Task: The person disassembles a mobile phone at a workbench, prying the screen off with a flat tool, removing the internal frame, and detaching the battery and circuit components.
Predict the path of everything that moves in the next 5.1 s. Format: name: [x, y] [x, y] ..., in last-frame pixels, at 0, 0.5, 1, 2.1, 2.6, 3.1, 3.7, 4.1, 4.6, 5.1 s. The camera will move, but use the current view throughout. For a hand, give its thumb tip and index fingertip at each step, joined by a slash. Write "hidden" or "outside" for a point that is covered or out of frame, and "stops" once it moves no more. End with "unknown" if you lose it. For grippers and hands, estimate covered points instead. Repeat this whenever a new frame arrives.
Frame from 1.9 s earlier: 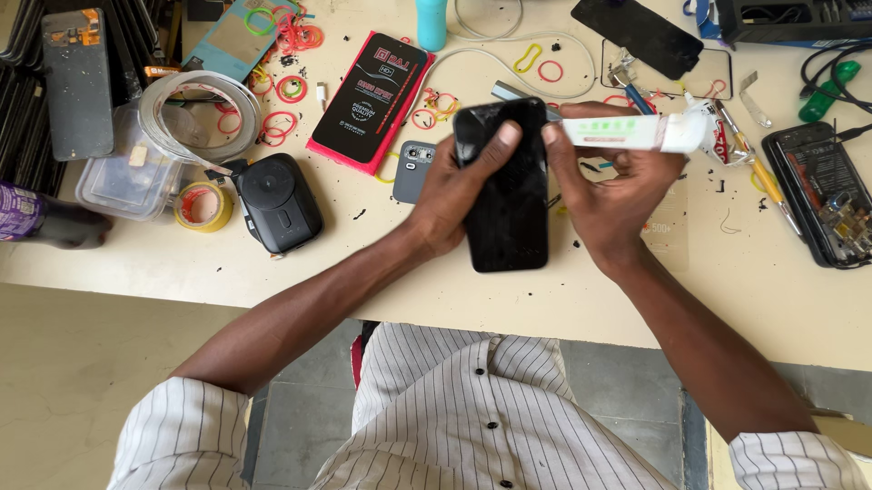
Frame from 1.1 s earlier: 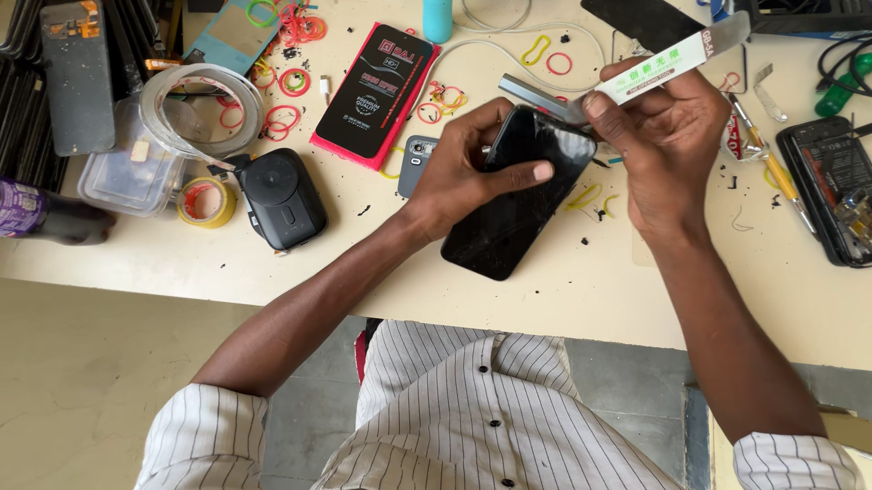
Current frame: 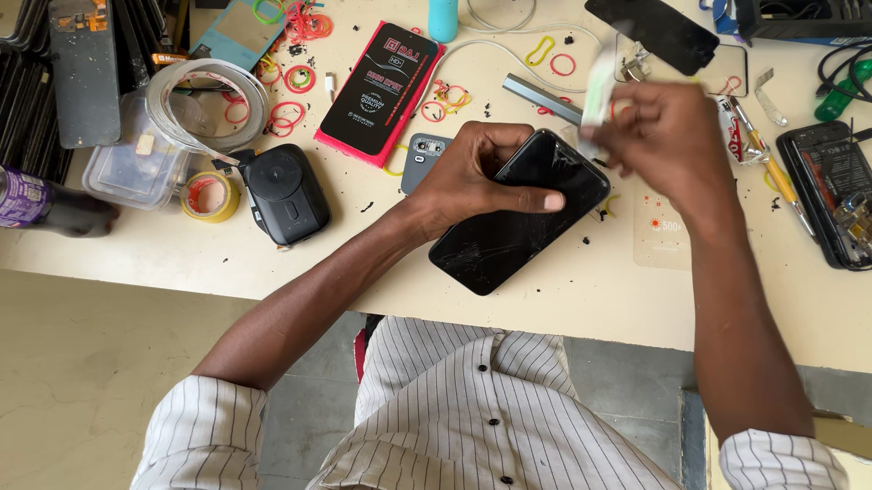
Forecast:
smartphone body with cracked screen: [519, 212] [536, 224] [571, 157] [511, 182] [511, 181] [517, 184] [521, 189] stops
black phone inner frame: hidden [536, 228] [574, 149] [511, 174] [511, 173] [518, 176] [521, 181] stops
white glue tube with green print: [598, 93] [572, 105] hidden [569, 97] stops
left hand: [557, 208]/[549, 184] [532, 245]/[541, 225] [519, 128]/[525, 72] [518, 177]/[541, 80] [527, 178]/[540, 83] [531, 190]/[548, 92] [538, 193]/[554, 99] [538, 193]/[554, 99] [545, 201]/[562, 107] [538, 198]/[553, 102]
right hand: [585, 130]/[592, 105] [578, 126]/[559, 160] [624, 84]/[598, 65] [539, 168]/[551, 152] [540, 163]/[550, 153] [543, 151]/[551, 154] [535, 152]/[549, 148] [537, 150]/[553, 139] [539, 152]/[564, 141] [540, 157]/[565, 136]

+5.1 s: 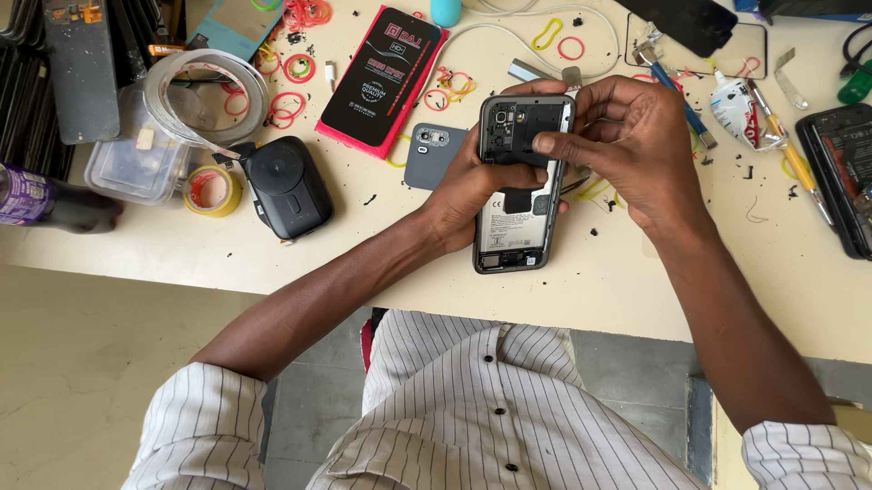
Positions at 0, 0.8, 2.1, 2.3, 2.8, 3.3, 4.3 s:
smartphone body with cracked screen: [523, 184] [522, 191] [512, 183] [513, 187] [505, 182] [512, 188] [523, 190]
black phone inner frame: [523, 176] [522, 183] [512, 174] [513, 178] [505, 174] [512, 179] [523, 181]
grey electric screwdriver: [527, 72] [527, 72] [593, 66] [568, 73] [600, 64] [723, 57] [689, 78]
left hand: [542, 189]/[557, 87] [541, 192]/[559, 90] [465, 81]/[544, 92] [465, 85]/[544, 97] [450, 77]/[535, 88] [464, 82]/[549, 109] [479, 90]/[546, 116]
right hand: [544, 146]/[570, 122] [550, 131]/[569, 148] [626, 81]/[606, 77] [597, 93]/[568, 97] [606, 68]/[572, 66] [644, 78]/[667, 47] [600, 98]/[630, 77]

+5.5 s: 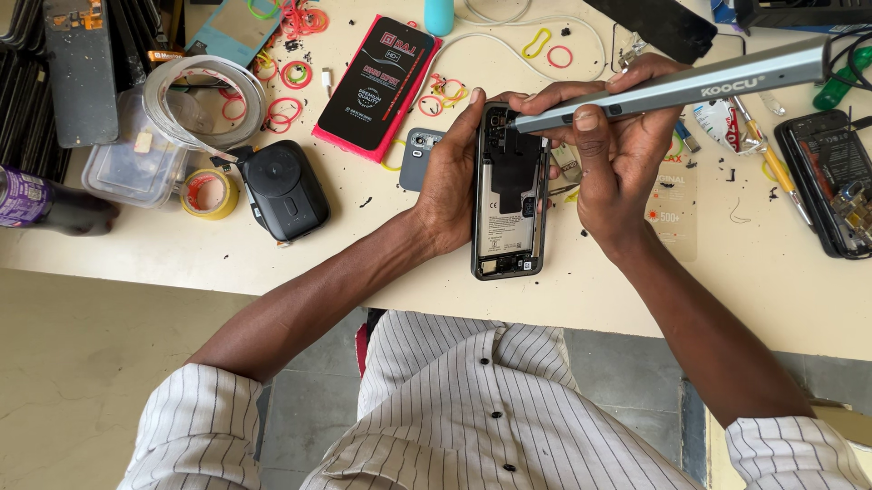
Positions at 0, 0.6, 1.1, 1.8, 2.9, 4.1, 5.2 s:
smartphone body with cracked screen: [511, 191] [512, 189] [509, 188] [503, 188] [505, 187] [504, 181] [416, 162]
black phone inner frame: [511, 182] [511, 182] [511, 183] [510, 184] [509, 184] [508, 176] [545, 167]
grey electric screwdriver: [668, 93] [673, 95] [672, 110] [677, 111] [591, 128] [581, 145] [581, 145]
left hand: [470, 94]/[531, 112] [461, 95]/[533, 112] [456, 95]/[531, 107] [460, 92]/[529, 105] [460, 96]/[530, 103] [442, 86]/[525, 96] [450, 102]/[441, 72]
right hand: [584, 106]/[613, 94] [583, 114]/[612, 91] [581, 124]/[613, 105] [582, 125]/[619, 104] [574, 149]/[600, 124] [547, 136]/[543, 120] [577, 117]/[570, 105]

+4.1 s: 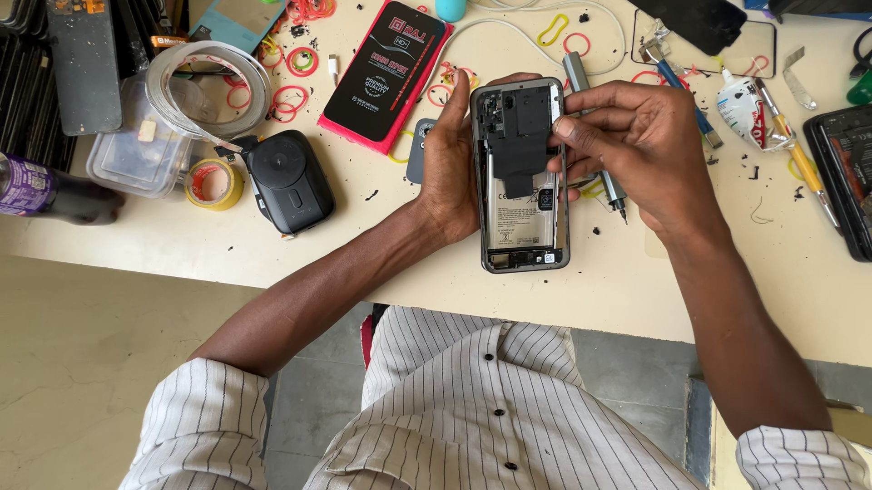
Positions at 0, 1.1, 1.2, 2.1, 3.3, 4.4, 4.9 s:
smartphone body with cracked screen: [522, 177] [426, 154] [429, 158] [457, 183] [452, 193] stops
black phone inner frame: [520, 169] [560, 160] [553, 165] [544, 163] [549, 184] [550, 94] [570, 90]
left hand: [453, 73]/[541, 85] [461, 90]/[452, 58] [464, 97]/[452, 61] [480, 89]/[489, 49] [538, 141]/[544, 130] [489, 59]/[477, 22] [476, 204]/[438, 59]
right hand: [562, 127]/[559, 110] [595, 107]/[587, 95] [587, 114]/[580, 99] [580, 111]/[575, 96] [552, 124]/[555, 114] [572, 103]/[563, 76] [620, 67]/[599, 49]

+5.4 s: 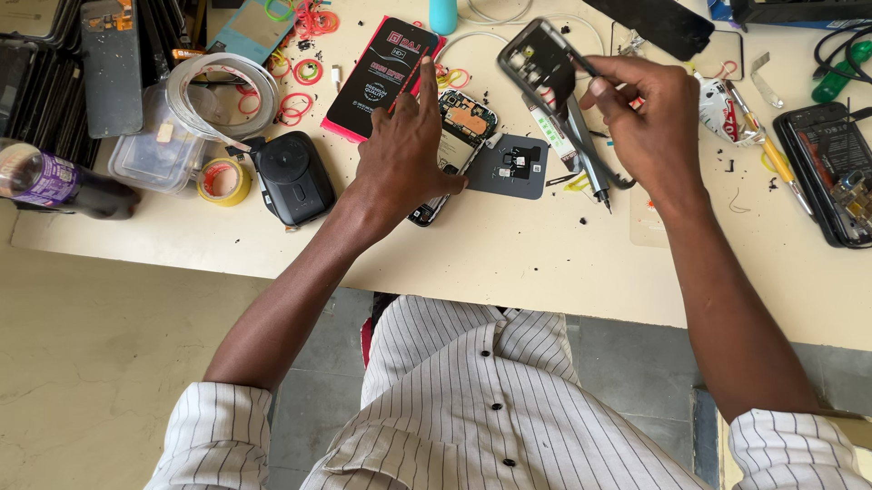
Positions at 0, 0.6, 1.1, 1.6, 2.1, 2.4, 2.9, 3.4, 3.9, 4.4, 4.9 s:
smartphone body with cracked screen: [452, 152] [434, 111] [427, 71] [501, 88] [516, 137] [513, 141] [523, 139] [520, 135] [513, 125] stops
black phone inner frame: [563, 98] [607, 87] [473, 153] [427, 144] stops
left hand: [460, 190]/[423, 57] [446, 139]/[385, 6] [450, 98]/outside [532, 112]/[460, 2] [437, 53]/[539, 66] [437, 61]/[539, 63] [496, 84]/[518, 32] [479, 81]/[538, 87] [446, 72]/[534, 79] [458, 72]/[548, 92] [465, 74]/[550, 86]
right hand: [595, 87]/[583, 62] [591, 102]/[583, 68] [466, 214]/[495, 118] [577, 62]/[529, 76] [537, 141]/[521, 116] [534, 146]/[520, 120] [540, 142]/[520, 114] [549, 134]/[530, 112] [538, 130]/[538, 112] [548, 110]/[557, 96] [551, 104]/[553, 89]

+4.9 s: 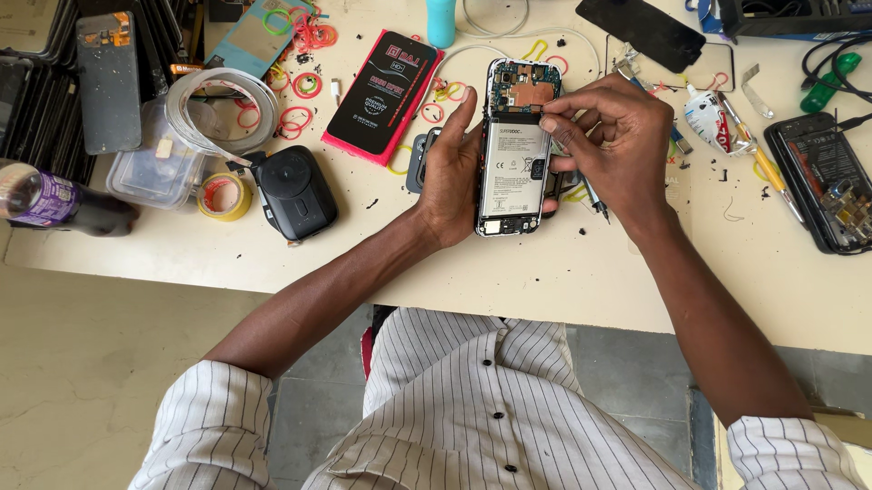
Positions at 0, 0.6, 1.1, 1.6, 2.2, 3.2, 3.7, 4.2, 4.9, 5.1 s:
smartphone body with cracked screen: [516, 147] [515, 150] [516, 152] [515, 149] [534, 120] [541, 114] [569, 90] [556, 103] stops
replacement screen with pink backing: [383, 94] [383, 94] [383, 94] [383, 94] [401, 71] [432, 75] [458, 125] [438, 108] [452, 111] [460, 103]
left hand: [463, 91]/[546, 102] [459, 90]/[548, 107] [464, 92]/[551, 115] [454, 87]/[550, 104] [428, 79]/[405, 51] [415, 94]/[418, 35] [399, 79]/[470, 106] [428, 107]/[436, 68] [401, 75]/[471, 80] [422, 68]/[478, 70]
right hand: [547, 119]/[548, 106] [543, 127]/[553, 117] [545, 128]/[557, 116] [562, 100]/[568, 91] [553, 106]/[557, 101] [564, 98]/[561, 92] [605, 71]/[594, 79] [589, 80]/[582, 85] stops

